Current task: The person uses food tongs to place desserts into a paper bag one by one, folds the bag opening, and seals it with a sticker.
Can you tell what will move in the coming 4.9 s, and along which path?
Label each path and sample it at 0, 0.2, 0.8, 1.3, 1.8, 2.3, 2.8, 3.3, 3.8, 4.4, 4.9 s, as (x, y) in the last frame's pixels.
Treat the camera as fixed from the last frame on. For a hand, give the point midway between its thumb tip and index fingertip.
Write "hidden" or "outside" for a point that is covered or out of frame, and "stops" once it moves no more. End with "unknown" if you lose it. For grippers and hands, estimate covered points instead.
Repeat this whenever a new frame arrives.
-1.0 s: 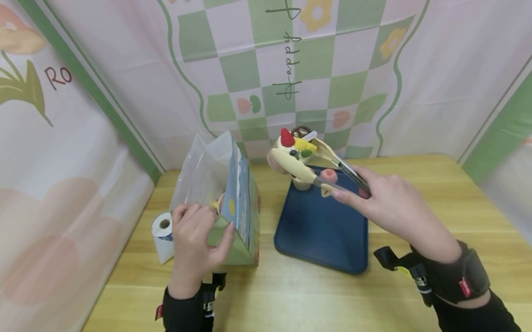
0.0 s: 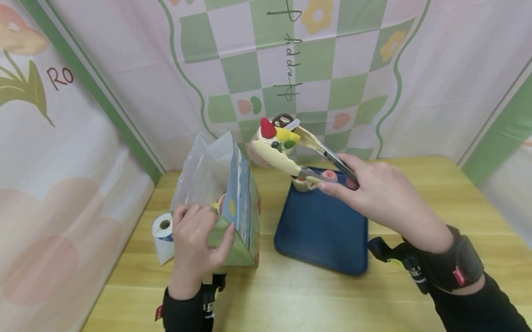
metal tongs with cream tips: (307, 160) (304, 160) (294, 160) (285, 157) (269, 166) (257, 175) (252, 176) (249, 173) (271, 170) (295, 175) (309, 178)
cream cake with strawberry and mango: (275, 141) (271, 139) (260, 138) (248, 136) (227, 149) (216, 162) (212, 166) (219, 186) hidden hidden hidden
right hand: (338, 176) (336, 176) (328, 180) (317, 173) (302, 183) (290, 187) (283, 185) (281, 184) (299, 180) (319, 184) (328, 188)

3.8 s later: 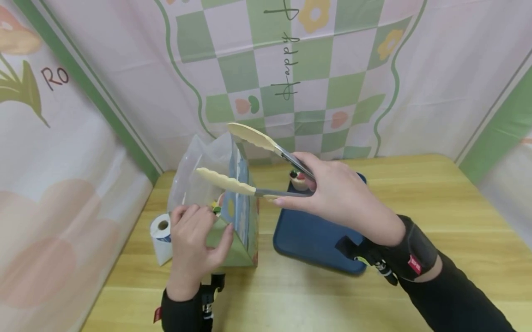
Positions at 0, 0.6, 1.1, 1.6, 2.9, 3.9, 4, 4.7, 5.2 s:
metal tongs with cream tips: (264, 170) (290, 176) (305, 179) (312, 181) (316, 182) (318, 185) (318, 186) (318, 191) (317, 191)
right hand: (293, 180) (313, 185) (324, 189) (329, 188) (336, 189) (338, 195) (338, 195) (336, 200) (334, 203)

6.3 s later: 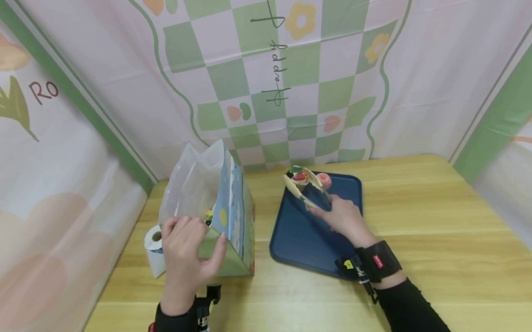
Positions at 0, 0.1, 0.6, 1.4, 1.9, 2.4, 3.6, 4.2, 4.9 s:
metal tongs with cream tips: (311, 193) (311, 192) (311, 188) (309, 183) (309, 181) (307, 180) (291, 171) (278, 167) (248, 174)
small berry fruit tart: (298, 177) (298, 176) (296, 171) (294, 164) (291, 159) (287, 156) (263, 144) (247, 137) (210, 149)
right hand: (329, 205) (329, 205) (329, 202) (325, 195) (323, 194) (323, 193) (313, 189) (302, 183) (277, 193)

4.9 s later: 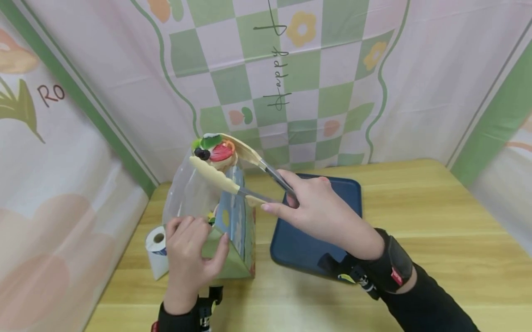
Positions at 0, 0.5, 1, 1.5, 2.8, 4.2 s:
metal tongs with cream tips: (251, 176) (240, 185) (233, 188) (232, 191) (302, 190) (322, 187)
small berry fruit tart: (214, 152) (202, 163) (195, 172) (195, 177) hidden hidden
right hand: (279, 194) (271, 202) (265, 205) (263, 205) (323, 196) (344, 197)

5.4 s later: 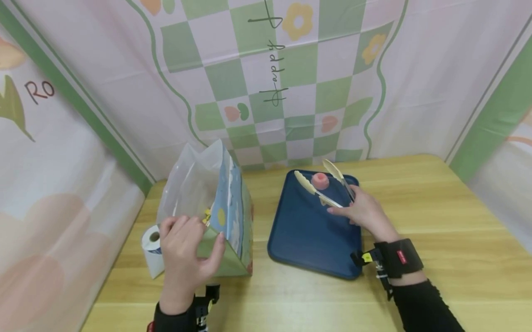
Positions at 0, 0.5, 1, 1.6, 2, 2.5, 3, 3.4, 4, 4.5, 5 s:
metal tongs with cream tips: (330, 187) (332, 190) (333, 191) (333, 191) (333, 190) (332, 187) (330, 184) (329, 183) (327, 180) (323, 178) (317, 177)
small round pink dessert: (320, 181) (320, 181) (320, 181) (321, 180) (321, 178) (320, 173) (317, 170) (314, 165) (309, 160) (303, 159) (295, 157)
right hand: (348, 197) (348, 201) (349, 203) (351, 201) (352, 199) (351, 195) (346, 195) (344, 194) (343, 192) (338, 190) (332, 189)

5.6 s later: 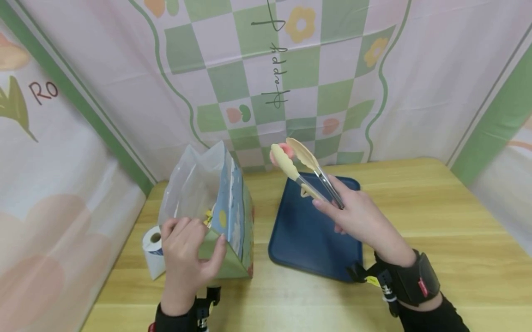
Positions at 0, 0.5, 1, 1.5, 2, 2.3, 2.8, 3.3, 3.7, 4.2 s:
metal tongs with cream tips: (308, 175) (302, 171) (288, 170) (274, 173) (258, 179) (245, 183) (236, 190) (243, 186) (267, 181) (296, 182)
small round pink dessert: (283, 153) (272, 147) (255, 145) (238, 150) (219, 157) (207, 163) (198, 173) (207, 198) stops
right hand: (327, 186) (319, 182) (311, 181) (298, 186) (283, 191) (272, 196) (263, 201) (273, 197) (292, 194) (320, 194)

